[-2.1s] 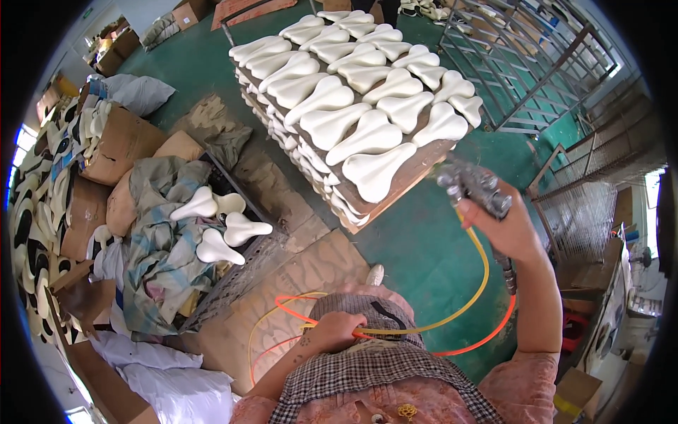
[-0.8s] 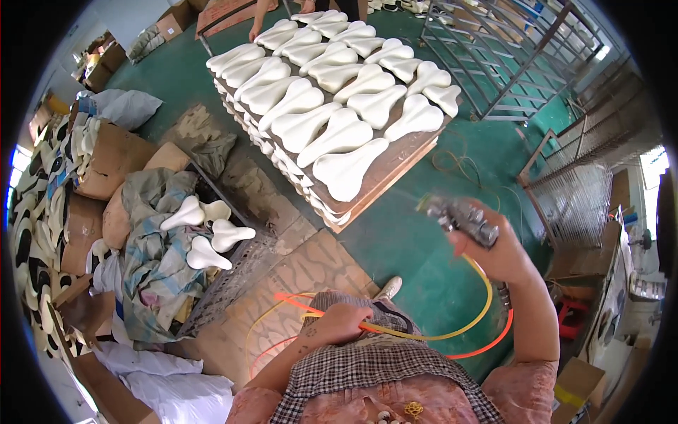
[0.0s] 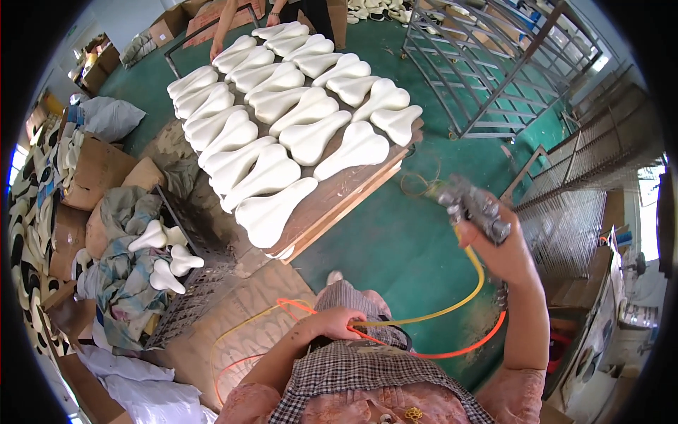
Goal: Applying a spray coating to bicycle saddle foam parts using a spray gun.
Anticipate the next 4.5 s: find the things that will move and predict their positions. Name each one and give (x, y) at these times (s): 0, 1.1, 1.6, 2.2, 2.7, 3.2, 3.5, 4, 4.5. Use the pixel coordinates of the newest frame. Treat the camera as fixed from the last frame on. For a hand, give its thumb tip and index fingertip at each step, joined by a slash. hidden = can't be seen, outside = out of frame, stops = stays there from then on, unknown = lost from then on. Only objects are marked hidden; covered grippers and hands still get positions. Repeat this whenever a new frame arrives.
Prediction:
metal spray gun: (475, 208) (520, 124) (542, 159) (530, 161) (443, 134) (176, 277) (89, 167) (215, 85) (270, 175)
yellow and orange hoses: (408, 332) (486, 151) (520, 169) (513, 174) (466, 189) (369, 401) (194, 335) (166, 233) (223, 269)
wooden board of foam saddles: (291, 122) (325, 85) outside outside outside hidden hidden hidden hidden
left hand: (358, 338)/(363, 322) (319, 191)/(326, 187) (452, 32)/(454, 31) (512, 65)/(512, 67) (586, 64)/(567, 62) (253, 405)/(216, 340) (217, 350)/(248, 328) (173, 324)/(188, 338) (229, 256)/(233, 261)
right hand: (461, 224)/(463, 191) (519, 122)/(515, 124) (542, 155)/(539, 154) (529, 159)/(526, 161) (444, 145)/(440, 148) (210, 287)/(208, 281) (100, 145)/(87, 165) (214, 75)/(213, 79) (262, 181)/(268, 184)

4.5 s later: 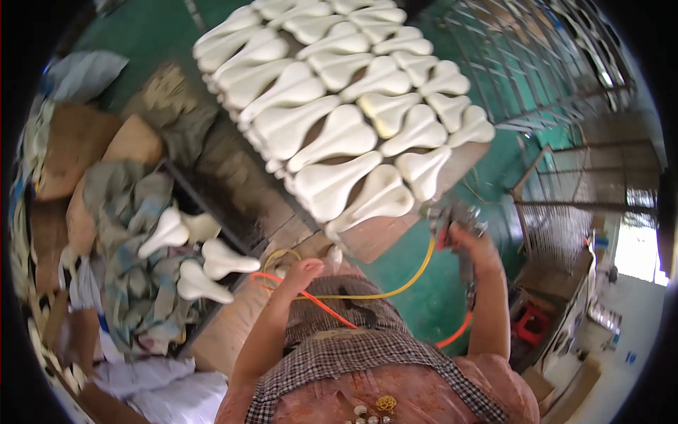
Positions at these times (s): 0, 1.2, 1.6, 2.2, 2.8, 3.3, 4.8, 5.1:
metal spray gun: (459, 220) (373, 305) (394, 318) (433, 295) (385, 277) (403, 264) (449, 402) (431, 413)
yellow and orange hoses: (355, 302) (308, 323) (330, 339) (367, 325) (324, 313) (340, 326) (344, 422) outside
white foam saddle: (225, 260) (222, 259) (276, 259) (419, 277) (396, 249) (385, 237) stops
left hand: (322, 267)/(321, 269) (247, 252)/(249, 261) (254, 301)/(248, 277) (416, 240)/(420, 245) (368, 230)/(368, 215) (361, 238)/(352, 235) (311, 379)/(299, 376) (301, 381)/(289, 377)
right hand: (454, 229)/(448, 226) (366, 313)/(367, 301) (388, 326)/(387, 317) (431, 293)/(424, 293) (377, 268)/(380, 265) (396, 265)/(399, 258) (430, 408)/(446, 390) (414, 418)/(432, 398)

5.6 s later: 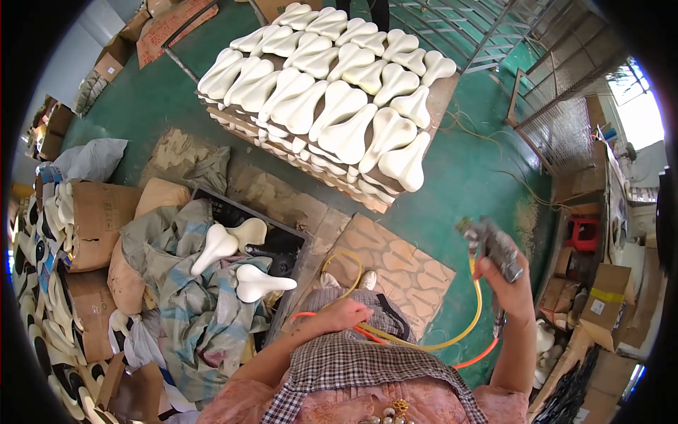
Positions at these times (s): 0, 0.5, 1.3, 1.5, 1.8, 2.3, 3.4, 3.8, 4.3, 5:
metal spray gun: (494, 247) (534, 183) (539, 151) (541, 131) (534, 119) (491, 64) (397, 15) (358, 9) (324, 7) outside
yellow and orange hoses: (418, 348) (446, 302) (484, 272) (477, 257) (465, 250) (430, 213) (369, 166) (353, 162) (339, 156) (317, 136)
left hand: (371, 313)/(363, 319) (386, 288)/(377, 297) (415, 269)/(407, 278) (411, 267)/(402, 277) (398, 257)/(390, 268) (368, 228)/(363, 241) (330, 202)/(331, 217) (322, 202)/(323, 215) (314, 201)/(316, 214) (302, 195)/(310, 207)
right hand: (486, 259)/(488, 232) (521, 194)/(519, 181) (535, 158)/(529, 150) (533, 136)/(528, 139) (522, 121)/(520, 126) (480, 71)/(479, 79) (388, 22)/(390, 29) (352, 15)/(357, 24) (319, 13)/(325, 20) outside/(303, 3)

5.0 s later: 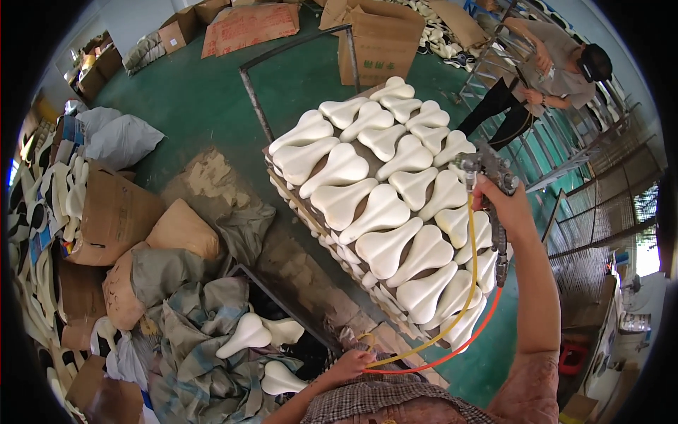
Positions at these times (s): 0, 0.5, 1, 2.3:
metal spray gun: (489, 170) (498, 198) (508, 213) (447, 99)
yellow and orange hoses: (429, 352) (435, 365) (447, 360) (416, 275)
left hand: (374, 355)/(373, 360) (378, 360)/(376, 365) (382, 354)/(378, 360) (366, 328)/(370, 337)
right hand: (480, 176)/(481, 185) (487, 208)/(490, 213) (502, 222)/(501, 225) (435, 105)/(436, 116)

